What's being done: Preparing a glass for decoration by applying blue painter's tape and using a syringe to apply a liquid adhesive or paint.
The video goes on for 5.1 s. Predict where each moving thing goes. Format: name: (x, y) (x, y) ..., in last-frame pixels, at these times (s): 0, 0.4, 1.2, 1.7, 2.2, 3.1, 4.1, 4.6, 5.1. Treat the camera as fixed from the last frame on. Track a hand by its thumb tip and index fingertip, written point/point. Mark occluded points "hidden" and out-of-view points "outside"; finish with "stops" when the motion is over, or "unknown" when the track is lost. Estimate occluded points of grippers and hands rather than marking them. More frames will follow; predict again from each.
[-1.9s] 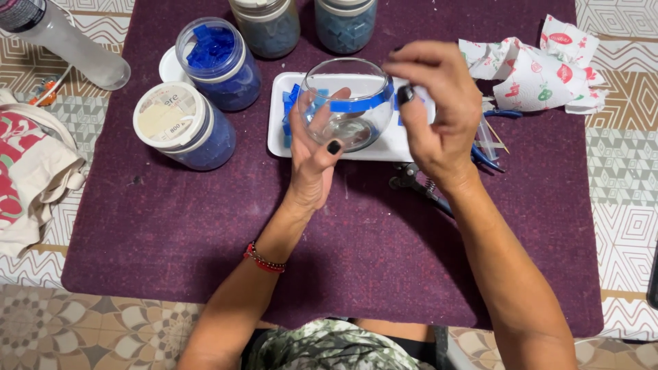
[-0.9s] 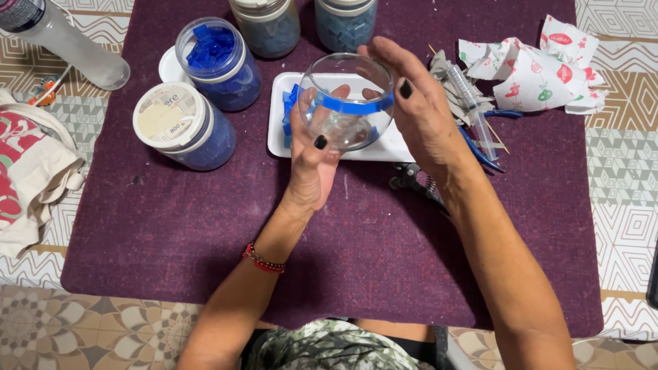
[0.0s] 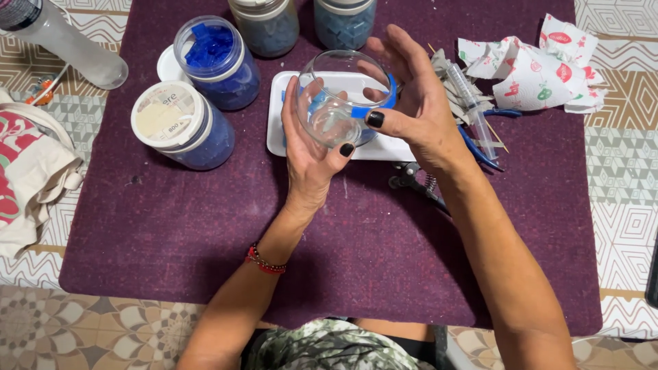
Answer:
left hand: (347, 148)/(293, 82) (356, 148)/(296, 84) (334, 141)/(306, 88) (334, 144)/(311, 92) (347, 149)/(312, 80) (336, 144)/(304, 78) (335, 143)/(306, 88) (335, 145)/(305, 87) (327, 139)/(315, 83)
right hand: (372, 119)/(389, 31) (371, 119)/(389, 31) (403, 92)/(393, 26) (381, 114)/(386, 32) (390, 96)/(383, 35) (374, 112)/(380, 38) stops

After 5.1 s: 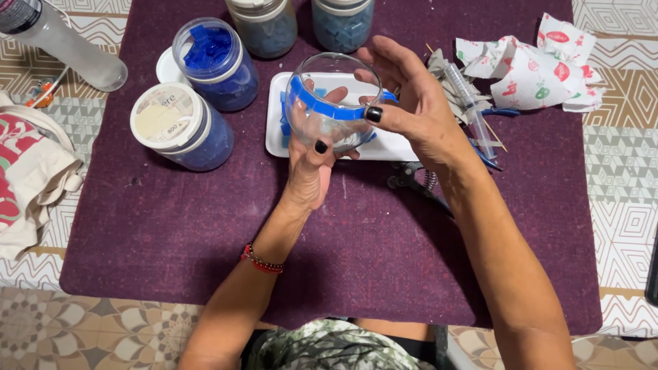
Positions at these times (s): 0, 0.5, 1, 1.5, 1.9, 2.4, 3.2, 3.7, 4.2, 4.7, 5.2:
left hand: (325, 139)/(312, 84) (337, 145)/(301, 82) (348, 152)/(299, 83) (349, 153)/(287, 89) (347, 150)/(282, 90) (348, 151)/(284, 91) (349, 149)/(286, 90) (354, 143)/(285, 93) (356, 143)/(285, 92) (340, 141)/(289, 86) (341, 140)/(290, 90)
right hand: (371, 113)/(375, 41) (379, 100)/(378, 39) (363, 124)/(374, 39) (359, 127)/(376, 34) (353, 115)/(356, 96) (349, 113)/(352, 107) (348, 112)/(350, 110) (342, 118)/(346, 103) (346, 115)/(346, 109) (397, 100)/(367, 78) (395, 82)/(370, 73)

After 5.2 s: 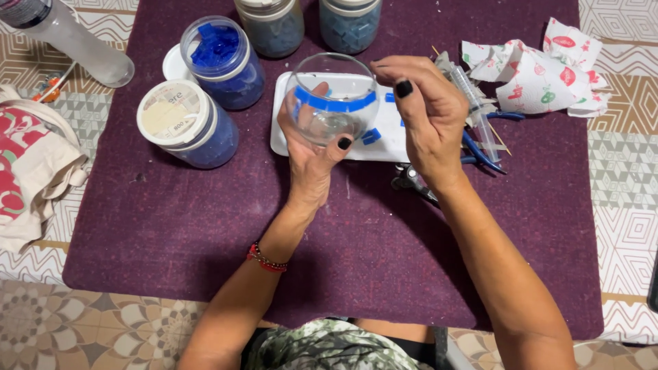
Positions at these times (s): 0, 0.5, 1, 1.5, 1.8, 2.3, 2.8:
round clear glass bowl with blue band: (332, 100) (333, 99) (378, 95) (461, 44) (402, 30) (344, 62) (345, 76)
white paper napkin with red and green print: (525, 77) (525, 77) (521, 65) (526, 66) (515, 31) (432, 95) (422, 89)
left hand: (347, 140)/(296, 90) (342, 138)/(297, 87) (386, 135)/(344, 89) (483, 72)/(423, 39) (421, 65)/(367, 30) (385, 104)/(292, 63) (387, 110)/(298, 76)
right hand: (404, 83)/(378, 74) (425, 84)/(416, 65) (495, 86)/(530, 57) (546, 83)/(542, 83) (508, 50)/(523, 66) (422, 90)/(428, 82) (398, 116)/(389, 113)

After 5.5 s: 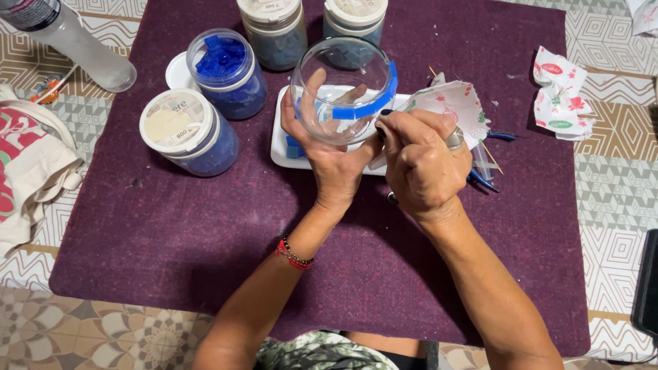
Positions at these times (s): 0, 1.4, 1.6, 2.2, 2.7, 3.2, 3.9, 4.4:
round clear glass bowl with blue band: (343, 90) (332, 83) (333, 82) (336, 83) (339, 87) stops
white paper napkin with red and green print: (442, 113) (402, 124) (408, 133) (412, 114) (420, 105) (424, 105) (431, 100) (429, 101)
left hand: (384, 131)/(295, 91) (368, 124)/(299, 84) (370, 122)/(299, 82) (374, 124)/(297, 83) (380, 121)/(290, 88) (381, 117)/(294, 87) (385, 122)/(293, 89) (384, 128)/(294, 89)
right hand: (388, 127)/(411, 142) (414, 95)/(413, 81) (406, 96)/(428, 117) (417, 102)/(414, 98) (391, 121)/(377, 122) (400, 120)/(381, 120) (411, 114)/(389, 114) (402, 132)/(375, 125)

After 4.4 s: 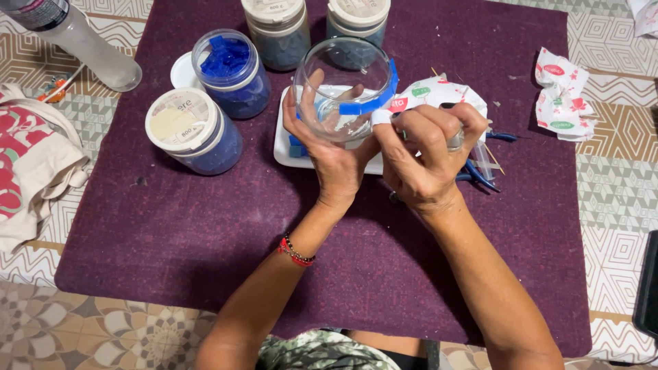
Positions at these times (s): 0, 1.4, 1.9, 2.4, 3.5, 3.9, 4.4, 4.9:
white paper napkin with red and green print: (430, 100) (406, 105) (402, 125) (401, 126) (403, 116) (404, 113) (402, 114) (420, 104)
left hand: (385, 126)/(297, 88) (386, 128)/(304, 87) (386, 124)/(300, 91) (385, 121)/(300, 90) (383, 124)/(302, 91) (385, 123)/(302, 91) (389, 124)/(303, 90) (382, 129)/(317, 78)
right hand: (403, 130)/(377, 123) (403, 112)/(399, 110) (386, 128)/(379, 122) (399, 116)/(390, 117) (401, 114)/(392, 116) (405, 110)/(395, 114) (403, 111)/(397, 113) (434, 95)/(419, 94)

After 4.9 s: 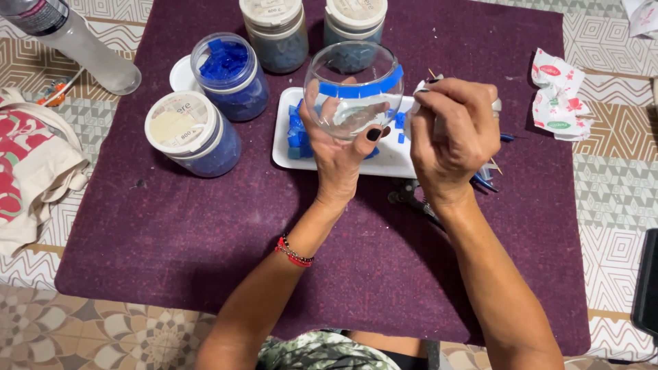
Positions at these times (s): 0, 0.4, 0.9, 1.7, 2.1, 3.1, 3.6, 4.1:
left hand: (381, 131)/(317, 80) (354, 126)/(350, 83) (355, 124)/(341, 81) (367, 131)/(334, 81) (355, 127)/(327, 84) (343, 123)/(329, 82) (363, 129)/(321, 77) (366, 134)/(321, 77)
right hand: (432, 96)/(417, 96) (440, 90)/(433, 90) (419, 107)/(401, 116) (423, 114)/(422, 118) (430, 81)/(451, 64) (423, 84)/(432, 100) (402, 113)/(392, 103) (405, 113)/(395, 98)

